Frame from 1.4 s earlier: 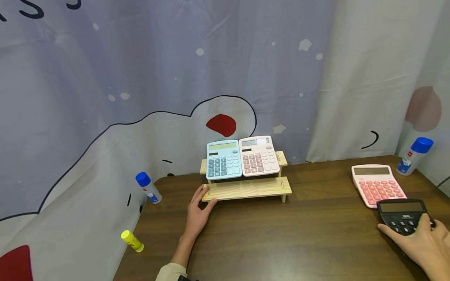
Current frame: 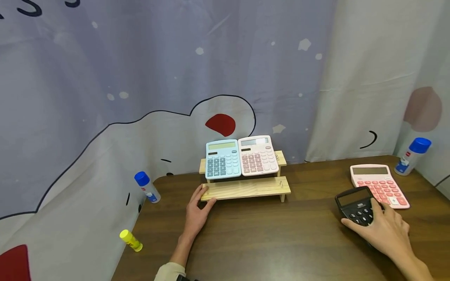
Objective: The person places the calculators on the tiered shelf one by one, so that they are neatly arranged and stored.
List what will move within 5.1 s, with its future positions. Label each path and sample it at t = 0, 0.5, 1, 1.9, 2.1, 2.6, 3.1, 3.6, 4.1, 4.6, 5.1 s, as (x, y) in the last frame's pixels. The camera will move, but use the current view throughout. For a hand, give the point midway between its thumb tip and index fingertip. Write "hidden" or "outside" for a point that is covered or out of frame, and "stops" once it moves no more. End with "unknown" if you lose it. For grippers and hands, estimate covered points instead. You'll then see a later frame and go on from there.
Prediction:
black calculator: (365, 212) (343, 207) (322, 202) (291, 204) (287, 203) (270, 204) (251, 201) (242, 198) (237, 194) stops
right hand: (353, 206) (334, 204) (312, 200) (281, 204) (277, 204) (261, 203) (243, 201) (234, 197) (229, 190) (230, 191) (248, 193)

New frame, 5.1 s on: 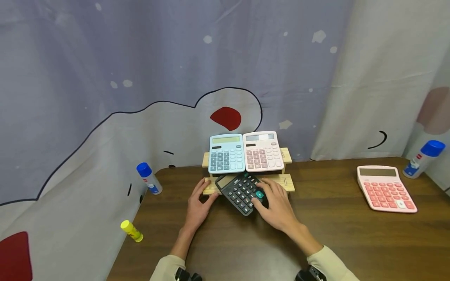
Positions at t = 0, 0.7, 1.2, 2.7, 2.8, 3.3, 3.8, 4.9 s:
black calculator: (241, 191) (241, 192) (240, 192) (235, 189) (235, 189) (233, 189) (232, 187) (229, 186)
right hand: (251, 190) (256, 195) (255, 197) (251, 198) (250, 198) (246, 199) stops

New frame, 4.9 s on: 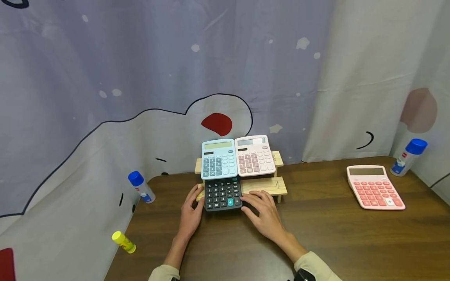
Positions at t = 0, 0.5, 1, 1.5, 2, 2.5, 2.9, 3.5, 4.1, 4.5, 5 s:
pink calculator with bright pink keys: (375, 187) (375, 187) (375, 187) (375, 187) (375, 187) (375, 187) (374, 187) (368, 186) (345, 186) (328, 189) (310, 193)
right hand: (238, 202) (238, 203) (244, 200) (277, 190) (323, 182) (365, 183) (368, 190) (362, 189) (338, 188) (321, 190) (303, 197)

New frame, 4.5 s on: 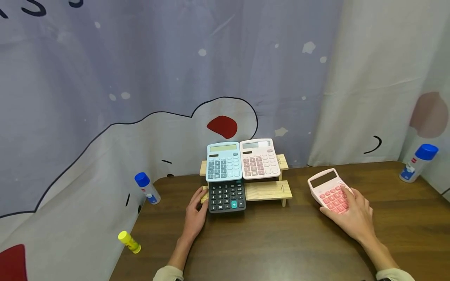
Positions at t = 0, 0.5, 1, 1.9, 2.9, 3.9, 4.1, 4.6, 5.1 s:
pink calculator with bright pink keys: (333, 193) (315, 196) (297, 202) (280, 200) (279, 199) (275, 198) stops
right hand: (327, 195) (308, 201) (292, 207) (275, 206) (274, 204) (284, 202) (292, 201) (291, 203) (289, 204)

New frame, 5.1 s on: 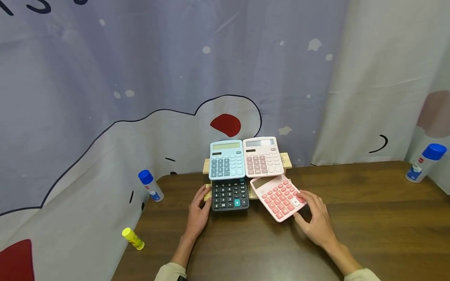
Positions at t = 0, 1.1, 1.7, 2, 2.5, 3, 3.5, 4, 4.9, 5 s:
pink calculator with bright pink keys: (278, 196) (275, 195) (273, 194) (272, 193) (270, 192) (270, 191) stops
right hand: (292, 203) (287, 205) (284, 206) (282, 205) (280, 205) (282, 202) (280, 203) stops

